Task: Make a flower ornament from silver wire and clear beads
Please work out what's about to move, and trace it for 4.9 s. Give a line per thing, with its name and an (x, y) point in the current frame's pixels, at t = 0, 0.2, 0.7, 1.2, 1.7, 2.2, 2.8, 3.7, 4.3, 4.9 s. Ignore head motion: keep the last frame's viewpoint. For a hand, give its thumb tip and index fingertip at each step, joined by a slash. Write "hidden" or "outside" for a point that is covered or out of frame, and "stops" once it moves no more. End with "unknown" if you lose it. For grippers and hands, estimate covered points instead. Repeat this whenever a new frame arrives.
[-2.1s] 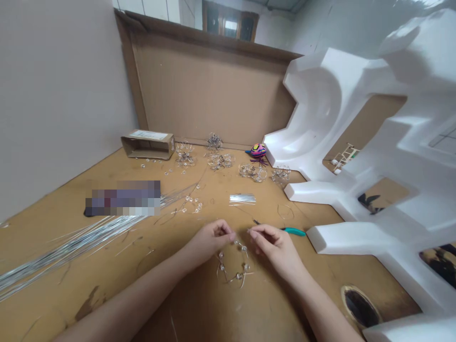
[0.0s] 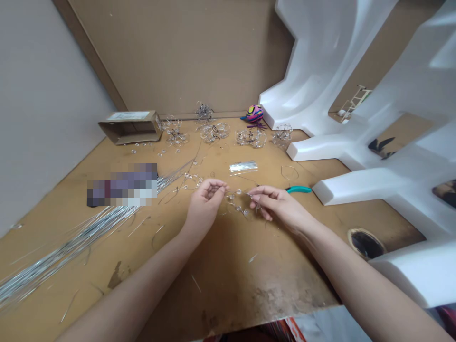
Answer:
silver wire ring with clear beads: (240, 202) (242, 201) (249, 204) (249, 208) (251, 207) (247, 212) (243, 217) (233, 219) (233, 220) (237, 224)
teal-handled needle-nose pliers: (287, 192) (287, 192) (287, 192) (287, 192) (287, 192) (287, 192) (287, 192) (281, 199) (293, 194) (284, 204)
left hand: (227, 187)/(225, 187) (228, 189)/(229, 186) (241, 203)/(246, 200) (239, 208)/(246, 200) (238, 210)/(247, 200) (242, 200)/(243, 203) (238, 194)/(241, 201) (236, 192)/(237, 200) (235, 191)/(235, 200) (239, 195)/(240, 205)
right hand: (254, 197)/(248, 196) (255, 196)/(252, 195) (258, 202)/(253, 199) (257, 205)/(252, 200) (256, 205)/(251, 202) (255, 207)/(250, 206) (252, 208)/(245, 208) (290, 211)/(285, 185) (307, 203)/(297, 195) (305, 207)/(298, 203)

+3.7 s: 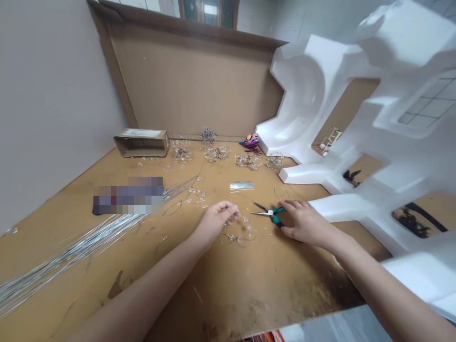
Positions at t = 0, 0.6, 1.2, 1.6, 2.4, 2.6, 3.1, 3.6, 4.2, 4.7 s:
silver wire ring with clear beads: (237, 229) (237, 230) (241, 233) (241, 232) (243, 233) (244, 230) (247, 222) (241, 222) (246, 228) (243, 226)
teal-handled needle-nose pliers: (276, 215) (286, 210) (279, 218) (280, 219) (283, 226) (286, 225) (292, 225) (286, 224) (272, 221) (277, 224)
right hand: (284, 227)/(279, 203) (297, 219)/(289, 212) (296, 222)/(290, 218) (300, 226)/(291, 222) (300, 233)/(295, 232) (303, 232)/(298, 232) (306, 234)/(303, 235) (300, 235)/(295, 232) (286, 230)/(282, 228) (290, 233)/(287, 232)

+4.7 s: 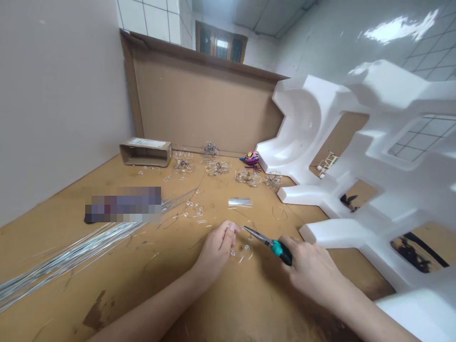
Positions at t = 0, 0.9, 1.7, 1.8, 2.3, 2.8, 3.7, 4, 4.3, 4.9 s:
silver wire ring with clear beads: (241, 247) (247, 250) (247, 253) (246, 253) (249, 252) (247, 251) (252, 265) (257, 262) (246, 271) (247, 268)
teal-handled needle-nose pliers: (275, 247) (274, 249) (272, 250) (273, 250) (273, 247) (281, 249) (272, 236) (277, 229) (268, 240) (270, 237)
left hand: (233, 226)/(240, 236) (235, 228)/(238, 244) (235, 229)/(238, 245) (236, 229)/(239, 246) (236, 230)/(240, 246) (234, 225)/(236, 238) (250, 240)/(253, 253) (248, 238)/(257, 247) (245, 234)/(245, 255) (248, 234)/(249, 247)
right hand: (288, 259)/(285, 257) (284, 258)/(282, 249) (284, 254)/(283, 253) (285, 253)/(284, 253) (284, 252)/(285, 251) (293, 259)/(287, 247) (270, 246)/(266, 244) (270, 241)/(267, 235) (257, 253)/(257, 247) (256, 251)/(251, 237)

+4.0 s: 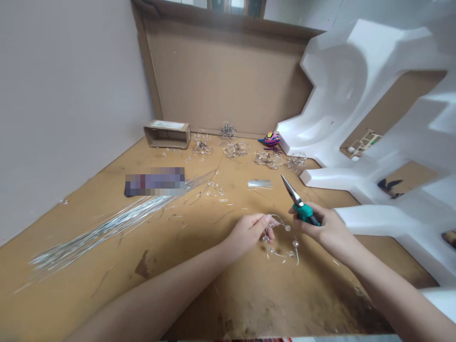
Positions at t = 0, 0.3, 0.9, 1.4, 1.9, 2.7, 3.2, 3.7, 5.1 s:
silver wire ring with clear beads: (281, 239) (271, 246) (273, 244) (271, 239) (265, 223) (272, 204) (267, 197) (275, 199) (279, 198)
teal-handled needle-nose pliers: (303, 210) (295, 219) (300, 216) (304, 212) (292, 220) (313, 213) stops
left hand: (272, 216)/(281, 226) (269, 213)/(269, 232) (272, 213)/(273, 225) (264, 207)/(266, 222) (256, 202)/(260, 212) (266, 189)/(265, 192) (264, 180)/(261, 184) (267, 183)/(266, 187) (266, 182)/(266, 185)
right hand: (295, 221)/(291, 216) (283, 231)/(283, 225) (284, 229)/(277, 216) (289, 221)/(284, 212) (291, 225)/(294, 215) (284, 194)/(277, 189) (276, 200)/(276, 184) (276, 206)/(282, 182) (300, 184)/(286, 194)

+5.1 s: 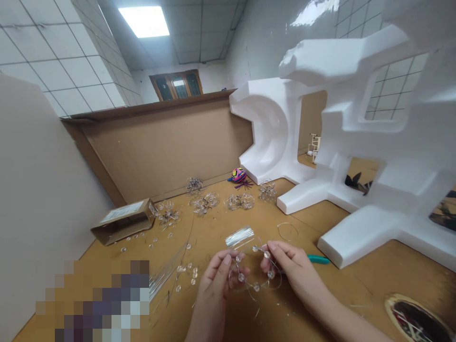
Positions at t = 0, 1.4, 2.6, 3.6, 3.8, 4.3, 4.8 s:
silver wire ring with clear beads: (254, 271) (241, 264) (243, 267) (247, 270) (249, 273) (252, 262) (252, 262)
left hand: (232, 256)/(236, 255) (225, 254)/(224, 255) (223, 255)/(225, 256) (227, 253)/(230, 252) (232, 255)/(235, 253) (235, 257)/(240, 257) (232, 257)/(237, 254)
right hand: (267, 242)/(263, 257) (255, 275)/(254, 252) (258, 271)/(261, 255) (259, 260)/(257, 256) (259, 255)/(260, 269) (268, 243)/(261, 254) (267, 243)/(262, 254)

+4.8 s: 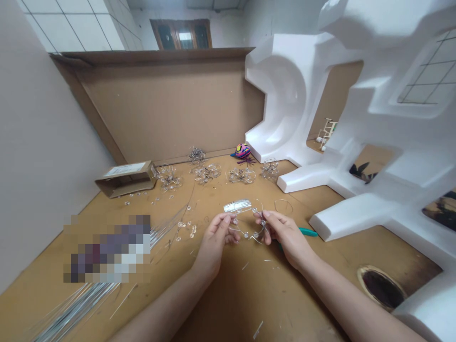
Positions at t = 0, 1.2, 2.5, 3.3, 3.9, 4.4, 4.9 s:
silver wire ring with clear beads: (247, 225) (247, 235) (246, 240) (244, 228) (246, 243) (237, 270) (237, 270)
left hand: (230, 219)/(234, 218) (233, 218)/(235, 225) (231, 221)/(232, 220) (225, 213)/(227, 214) (230, 220)/(230, 226) (230, 235)/(227, 240) (197, 233)/(198, 241)
right hand: (265, 210)/(257, 220) (258, 219)/(255, 226) (259, 220)/(255, 228) (263, 214)/(261, 218) (264, 213)/(260, 225) (263, 215)/(257, 221) (269, 213)/(261, 214)

